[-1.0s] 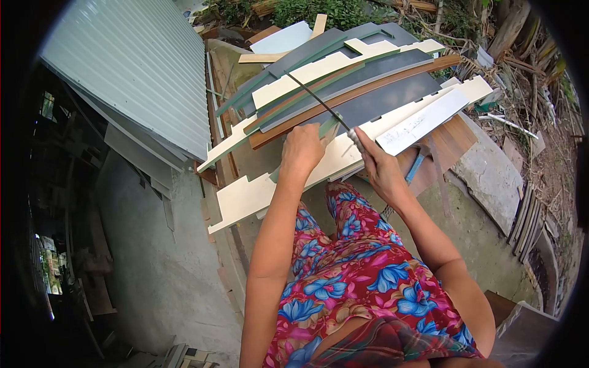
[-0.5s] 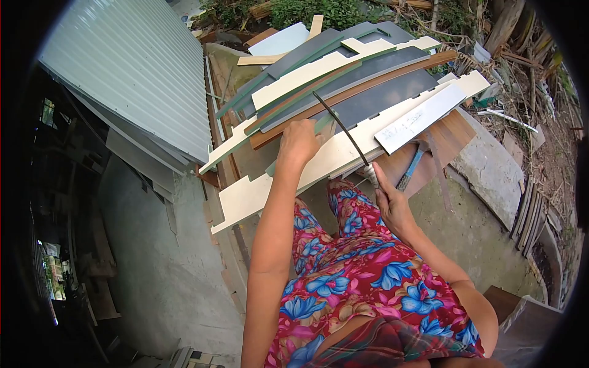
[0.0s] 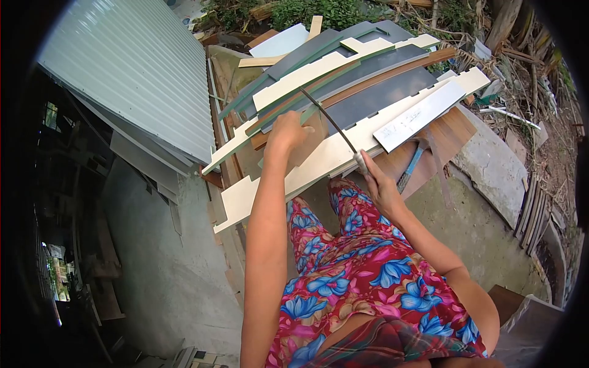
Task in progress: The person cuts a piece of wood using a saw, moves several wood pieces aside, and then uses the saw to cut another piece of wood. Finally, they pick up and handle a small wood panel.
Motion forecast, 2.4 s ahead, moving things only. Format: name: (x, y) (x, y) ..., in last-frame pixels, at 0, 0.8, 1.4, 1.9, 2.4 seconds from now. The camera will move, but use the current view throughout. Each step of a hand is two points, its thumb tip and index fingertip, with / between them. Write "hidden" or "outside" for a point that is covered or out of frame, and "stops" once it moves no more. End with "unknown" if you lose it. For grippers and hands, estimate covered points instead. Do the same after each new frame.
hand saw with wrapped handle: (341, 132) (354, 146) (364, 149) (350, 133) (353, 136)
small notched brown wood panel: (306, 138) (311, 158) (321, 171) (310, 177) (302, 174)
left hand: (311, 132)/(300, 125) (315, 139)/(309, 130) (317, 143)/(311, 145) (300, 149)/(295, 155) (289, 149)/(284, 158)
right hand: (366, 176)/(364, 149) (379, 196)/(378, 169) (380, 192)/(381, 165) (369, 165)/(362, 141) (378, 186)/(381, 158)

